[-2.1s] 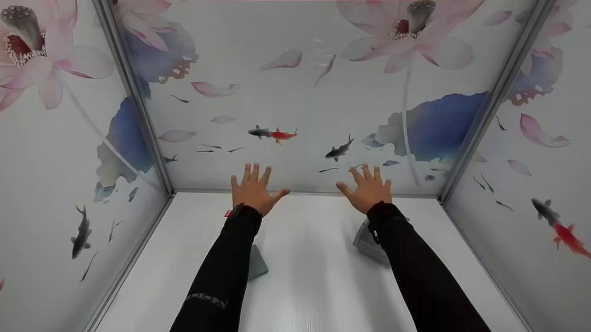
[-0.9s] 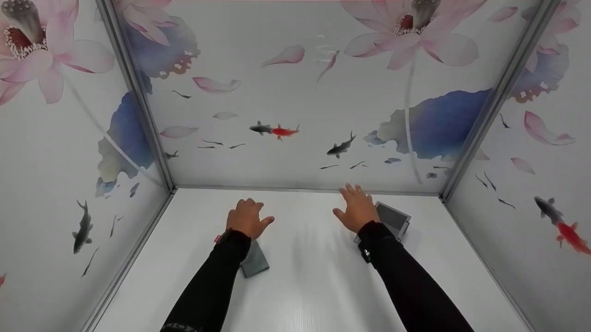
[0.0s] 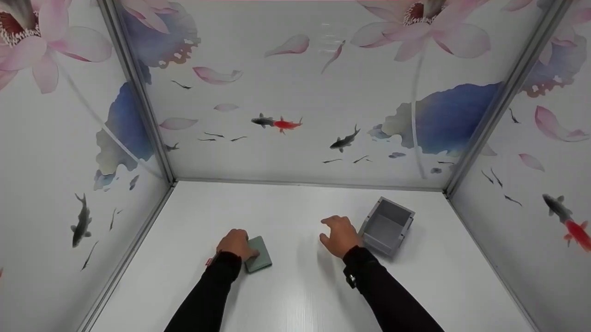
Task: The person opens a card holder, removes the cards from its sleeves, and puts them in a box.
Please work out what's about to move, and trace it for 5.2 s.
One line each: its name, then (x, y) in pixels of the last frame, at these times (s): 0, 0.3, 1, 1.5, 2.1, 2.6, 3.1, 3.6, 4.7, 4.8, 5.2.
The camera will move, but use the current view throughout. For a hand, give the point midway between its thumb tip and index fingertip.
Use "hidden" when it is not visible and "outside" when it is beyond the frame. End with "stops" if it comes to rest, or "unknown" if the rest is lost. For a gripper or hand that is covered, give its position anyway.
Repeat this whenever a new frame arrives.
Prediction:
green card holder: (258, 255) (271, 257) (303, 266) (304, 265) (296, 266) (297, 269) (303, 266) (316, 268) stops
left hand: (257, 248) (272, 252) (303, 261) (303, 264) (296, 262) (289, 264) (291, 266) (297, 259) (305, 264) stops
right hand: (326, 229) (322, 236) (306, 267) (304, 275) (303, 275) (295, 267) (309, 257) (334, 259) (320, 266) stops

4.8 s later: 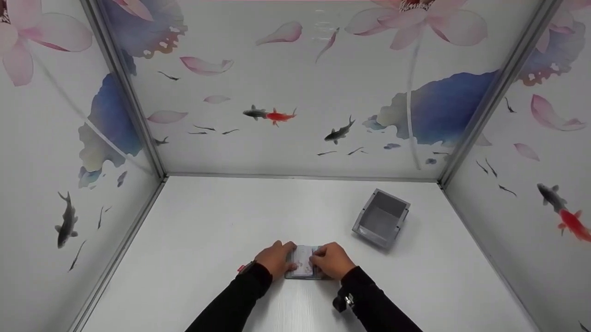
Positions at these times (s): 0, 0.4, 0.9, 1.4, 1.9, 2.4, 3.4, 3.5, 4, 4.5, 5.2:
white printed card: (302, 261) (303, 261) (304, 261) (308, 261) (319, 258) (343, 235) (375, 211) (375, 211) hidden hidden hidden
right hand: (314, 260) (314, 262) (315, 264) (320, 263) (331, 260) (354, 238) (382, 217) (381, 215) (375, 216) stops

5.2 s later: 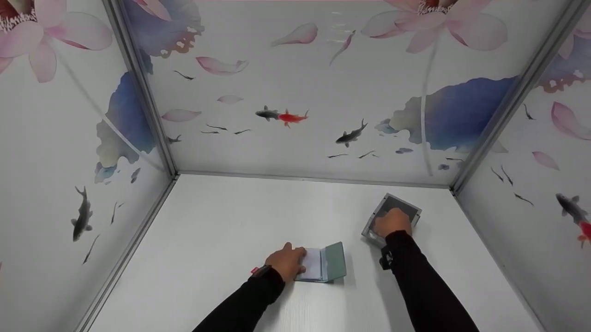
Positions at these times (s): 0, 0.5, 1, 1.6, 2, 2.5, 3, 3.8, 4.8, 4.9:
right hand: (385, 223) (344, 233) (315, 263) (310, 266) (315, 255) (324, 258) (335, 261) (327, 261) (324, 267) (324, 266)

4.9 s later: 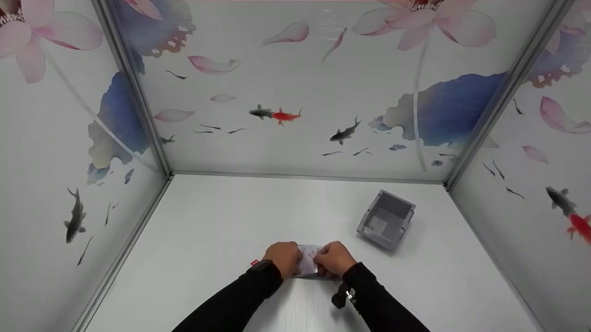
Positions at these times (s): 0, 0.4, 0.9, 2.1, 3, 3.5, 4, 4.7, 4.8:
white printed card: (308, 259) (314, 259) (328, 253) (379, 215) hidden hidden hidden (377, 225) (377, 225)
right hand: (320, 263) (325, 261) (340, 252) (388, 218) (379, 222) (378, 221) (380, 223) (346, 230) (337, 237)

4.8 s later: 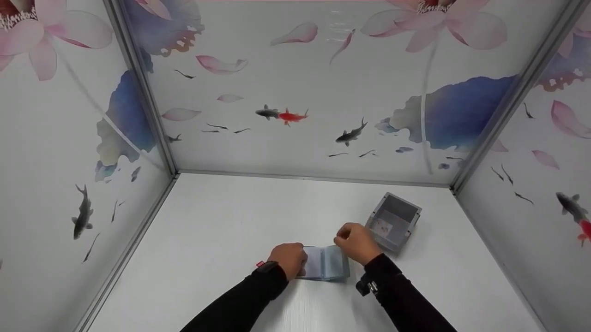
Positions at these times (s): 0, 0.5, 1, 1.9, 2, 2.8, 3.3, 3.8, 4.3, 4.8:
right hand: (342, 239) (319, 263) (312, 265) (317, 250) (319, 252) (336, 256) (331, 257) (325, 260) (323, 258) (324, 263)

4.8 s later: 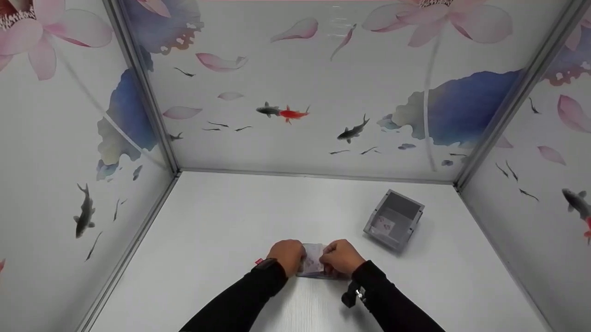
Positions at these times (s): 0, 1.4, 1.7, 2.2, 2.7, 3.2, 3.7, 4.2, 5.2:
white printed card: (313, 258) (379, 228) (389, 220) (386, 217) hidden hidden hidden hidden (386, 227)
right hand: (326, 261) (388, 228) (397, 220) (396, 217) (389, 221) (388, 221) (389, 221) (388, 222) (328, 246)

